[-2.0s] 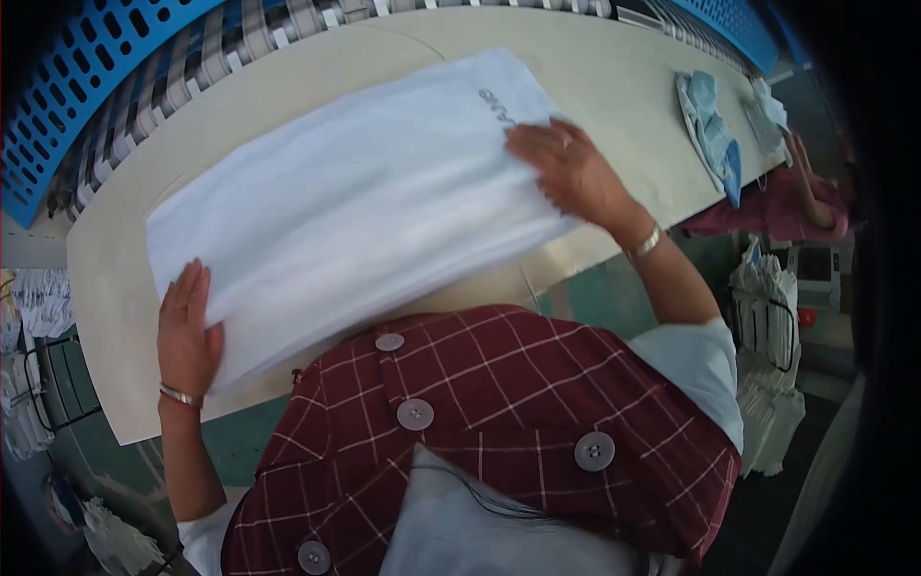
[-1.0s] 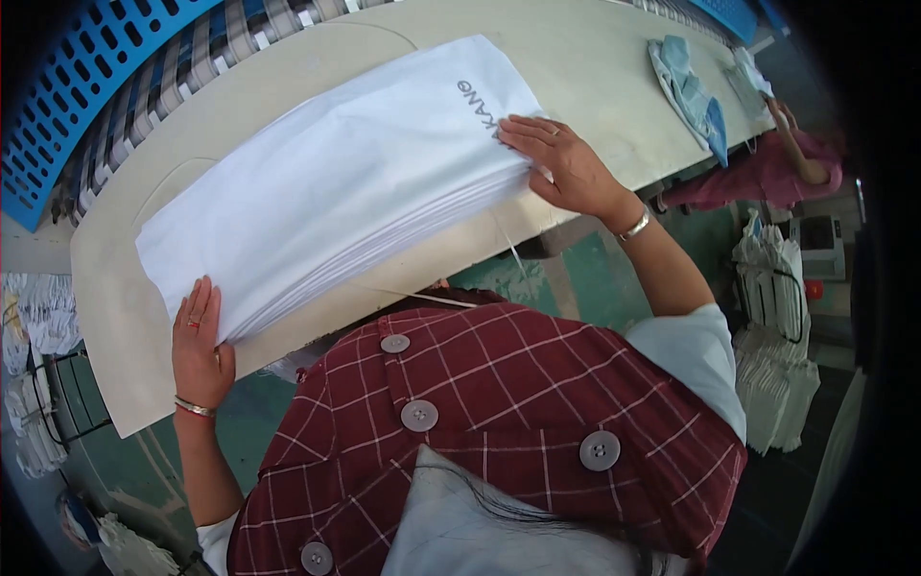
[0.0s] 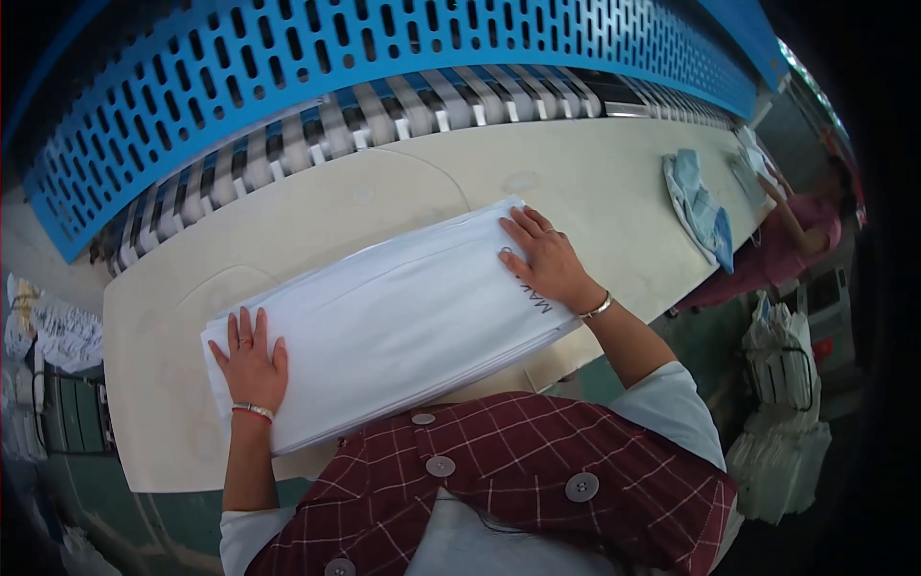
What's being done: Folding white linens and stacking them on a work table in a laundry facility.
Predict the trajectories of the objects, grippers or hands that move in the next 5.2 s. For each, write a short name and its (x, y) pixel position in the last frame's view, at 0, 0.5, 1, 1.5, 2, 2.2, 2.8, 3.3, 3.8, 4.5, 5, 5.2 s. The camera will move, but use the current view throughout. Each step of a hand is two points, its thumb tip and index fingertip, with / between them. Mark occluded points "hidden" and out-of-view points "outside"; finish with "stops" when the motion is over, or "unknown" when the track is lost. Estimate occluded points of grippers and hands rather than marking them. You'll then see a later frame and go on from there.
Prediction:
white linen with printed logo: hidden (199, 173) (210, 178) (363, 195) (406, 304) (405, 295) (405, 274) stops
left hand: (277, 342)/(258, 310) (272, 335)/(250, 307) (266, 331)/(244, 301) (268, 263)/(258, 239) (266, 407)/(284, 373) (277, 401)/(289, 369) (446, 327)/(454, 300) (450, 315)/(443, 302) (452, 309)/(455, 301) (456, 312)/(461, 305) (447, 319)/(443, 317) (446, 313)/(444, 311)
right hand: (511, 255)/(511, 220) (451, 206)/(443, 183) (316, 158)/(311, 156) (457, 93)/(439, 86) (560, 266)/(542, 255) (554, 266)/(535, 253) (571, 294)/(582, 270) (558, 296)/(565, 275) (554, 297)/(560, 278) (554, 292)/(558, 275) (549, 289)/(553, 272) (547, 287)/(551, 270)

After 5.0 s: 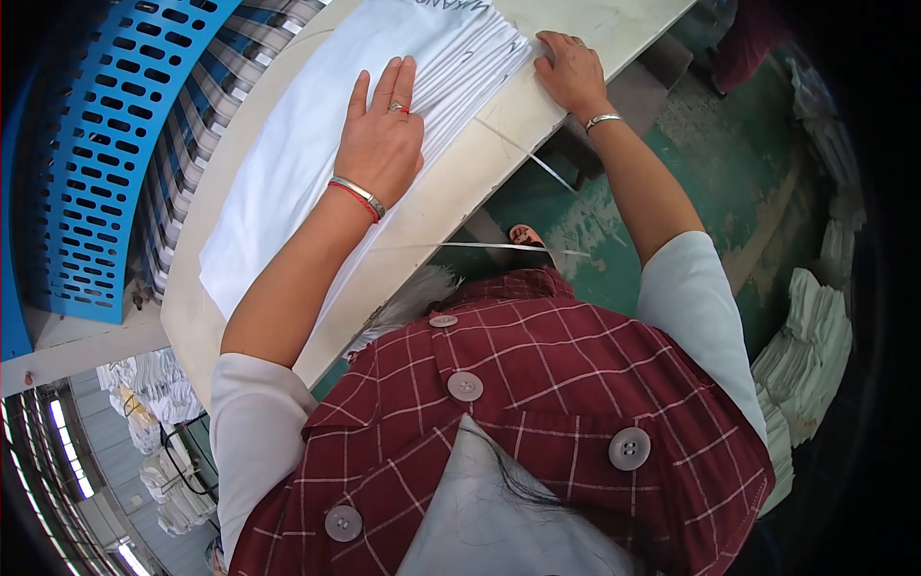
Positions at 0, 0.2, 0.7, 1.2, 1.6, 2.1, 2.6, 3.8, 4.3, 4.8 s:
left hand: (407, 142)/(401, 141) (403, 135)/(397, 134) (400, 137)/(394, 138) (403, 150)/(389, 149) (396, 147)/(390, 149) (401, 153)/(397, 158) (405, 159)/(402, 160) (374, 206)/(353, 160) (445, 243)/(430, 194) (347, 45)/outside
right hand: (544, 57)/(541, 36) (540, 56)/(537, 34) (533, 54)/(530, 34) (534, 58)/(530, 40) (533, 60)/(530, 43) (533, 61)/(529, 44) (528, 63)/(525, 42) outside outside (430, 7)/(407, 11)

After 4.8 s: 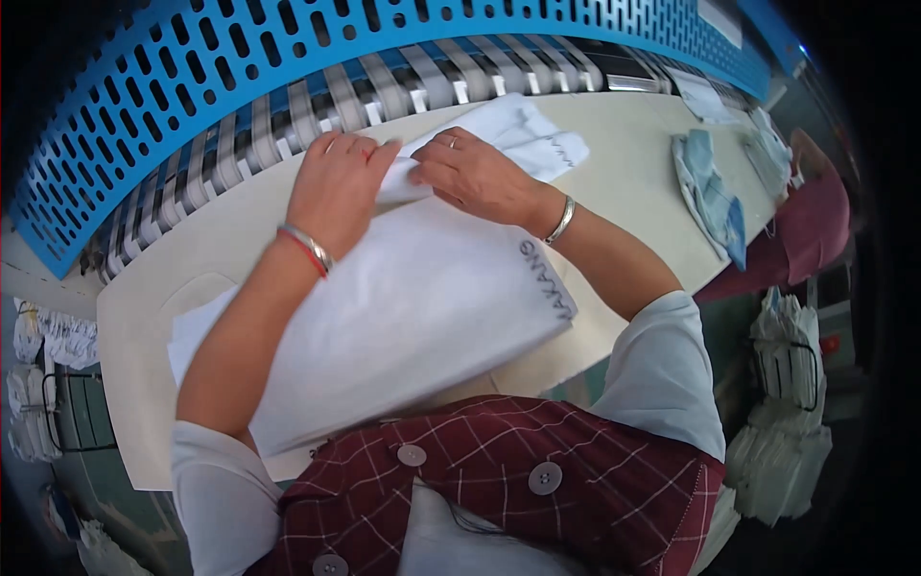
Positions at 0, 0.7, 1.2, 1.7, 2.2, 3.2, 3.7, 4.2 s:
white linen with printed logo: (460, 147) (307, 267) (312, 304) (301, 313) (311, 287) (298, 322) stops
left hand: (373, 185)/(393, 146) (204, 382)/(201, 340) (177, 339)/(171, 335) (206, 395)/(198, 348) (176, 366)/(192, 320) (211, 417)/(214, 375) (250, 390)/(222, 342) (249, 391)/(218, 343)
right hand: (447, 179)/(430, 175) (479, 220)/(459, 191) (492, 174)/(483, 148) (518, 230)/(468, 198) (531, 162)/(485, 142) (451, 270)/(412, 224) (460, 238)/(448, 190) (497, 188)/(497, 159)

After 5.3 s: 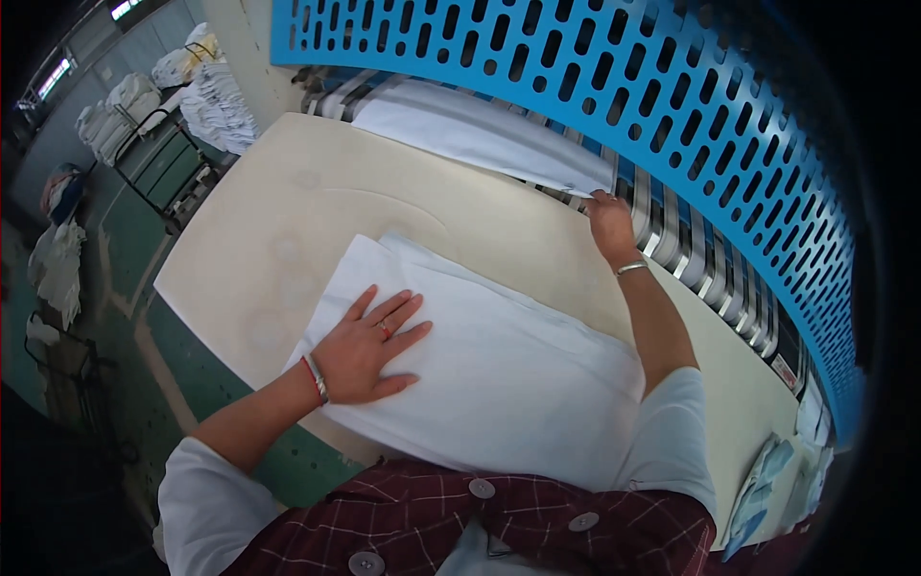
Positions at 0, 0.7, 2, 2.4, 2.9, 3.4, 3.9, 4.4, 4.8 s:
white linen with printed logo: (486, 132) (556, 391) (512, 544) (484, 559) (555, 527) (617, 467) stops
white tying string: (557, 520) (557, 520) (557, 520) (557, 520) (557, 520) (570, 537) (522, 561) (630, 525) (643, 528)
left hand: (404, 376)/(426, 322) (403, 382)/(420, 375) (278, 453)/(320, 444) (261, 475)/(309, 482) (443, 388)/(444, 374) (643, 357)/(621, 355) (635, 311)/(632, 318) (610, 518)/(611, 515) (601, 535)/(599, 532)
right hand: (594, 212)/(587, 203) (707, 492)/(710, 477) outside/(611, 561) outside outside (560, 556)/(563, 557) (546, 566)/(548, 561) (600, 543)/(585, 546) (654, 542)/(642, 539)

